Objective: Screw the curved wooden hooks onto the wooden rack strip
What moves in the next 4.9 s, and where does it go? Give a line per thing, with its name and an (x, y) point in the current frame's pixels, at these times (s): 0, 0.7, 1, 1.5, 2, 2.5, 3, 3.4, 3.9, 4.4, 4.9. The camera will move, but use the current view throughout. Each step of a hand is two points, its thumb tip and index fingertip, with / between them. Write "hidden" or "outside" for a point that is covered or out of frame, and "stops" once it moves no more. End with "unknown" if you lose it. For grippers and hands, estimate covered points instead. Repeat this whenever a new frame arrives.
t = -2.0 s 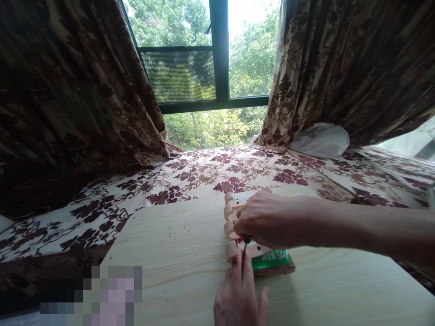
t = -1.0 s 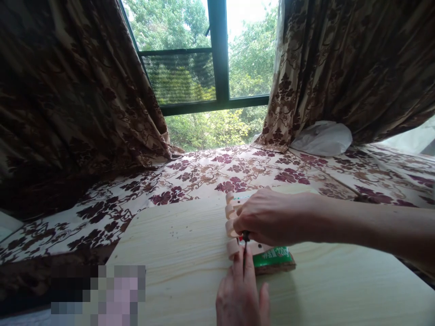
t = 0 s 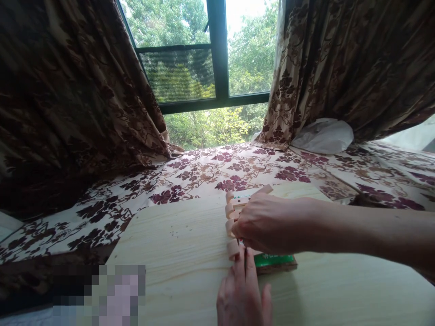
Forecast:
right hand: (250, 236)/(253, 239) (253, 236)/(256, 240) (252, 235)/(253, 234) (250, 234)/(259, 235) (253, 236)/(258, 240) (255, 236)/(260, 241) (256, 238)/(263, 245) (258, 236)/(264, 245) (258, 238)/(265, 245) (256, 237)/(262, 244) (254, 235)/(263, 240)

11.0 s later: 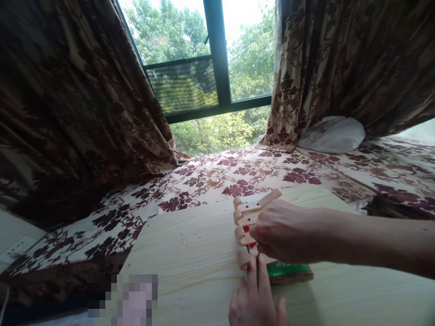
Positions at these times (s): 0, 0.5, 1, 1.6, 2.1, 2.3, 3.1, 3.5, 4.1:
right hand: (264, 244)/(270, 248) (261, 243)/(265, 247) (262, 241)/(264, 242) (264, 240)/(266, 245) (266, 238)/(267, 242) (265, 240)/(263, 242) (258, 241)/(264, 243) (266, 242)/(270, 251) (263, 245)/(264, 252)

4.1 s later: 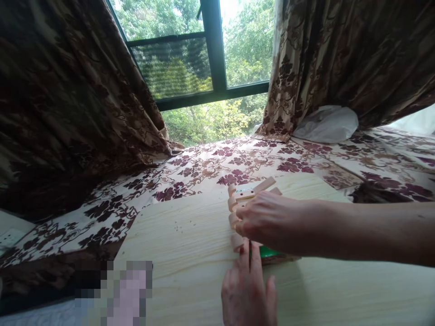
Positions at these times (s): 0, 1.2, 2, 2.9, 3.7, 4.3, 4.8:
right hand: (256, 229)/(257, 236) (258, 225)/(261, 229) (258, 232)/(258, 236) (255, 225)/(257, 228) (255, 226)/(255, 233) (253, 230)/(252, 233) (245, 227)/(254, 231)

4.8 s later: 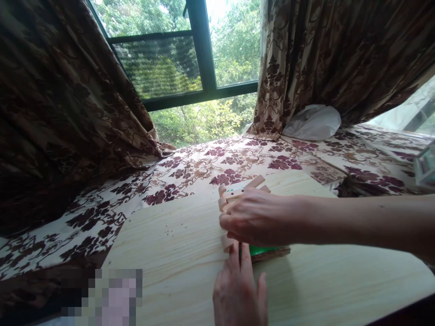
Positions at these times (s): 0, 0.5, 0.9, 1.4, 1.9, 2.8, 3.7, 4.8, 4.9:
left hand: (248, 271)/(244, 242) (249, 271)/(244, 246) (248, 272)/(245, 248) (248, 272)/(244, 245) (248, 272)/(244, 244) (250, 274)/(244, 242) (249, 273)/(244, 244) (245, 276)/(246, 254) (236, 272)/(239, 266)
right hand: (233, 229)/(242, 232) (229, 230)/(236, 234) (230, 239)/(239, 236) (230, 238)/(241, 235) (235, 229)/(240, 228) (235, 225)/(243, 225) (235, 230)/(242, 229) (241, 225)/(246, 225) (241, 224)/(244, 225)

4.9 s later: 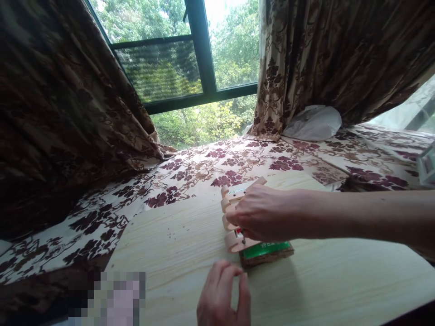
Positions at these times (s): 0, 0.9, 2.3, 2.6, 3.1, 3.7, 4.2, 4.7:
wooden rack with curved hooks: (239, 219) (234, 222) (249, 284) (249, 282) (250, 284) (247, 280) (251, 276) (251, 277)
small black and green screwdriver: hidden (242, 250) (249, 290) (248, 298) (250, 299) (247, 301) (251, 288) (251, 291)
left hand: (240, 274)/(242, 269) (240, 258)/(238, 255) (254, 302)/(245, 284) (255, 306)/(246, 294) (257, 309)/(247, 302) (253, 308)/(244, 304) (256, 302)/(247, 289) (256, 301)/(246, 286)
right hand: (244, 226)/(246, 228) (235, 235)/(241, 234) (244, 296)/(234, 265) (248, 305)/(240, 282) (243, 309)/(239, 282) (241, 303)/(236, 284) (248, 293)/(242, 275) (245, 299)/(240, 272)

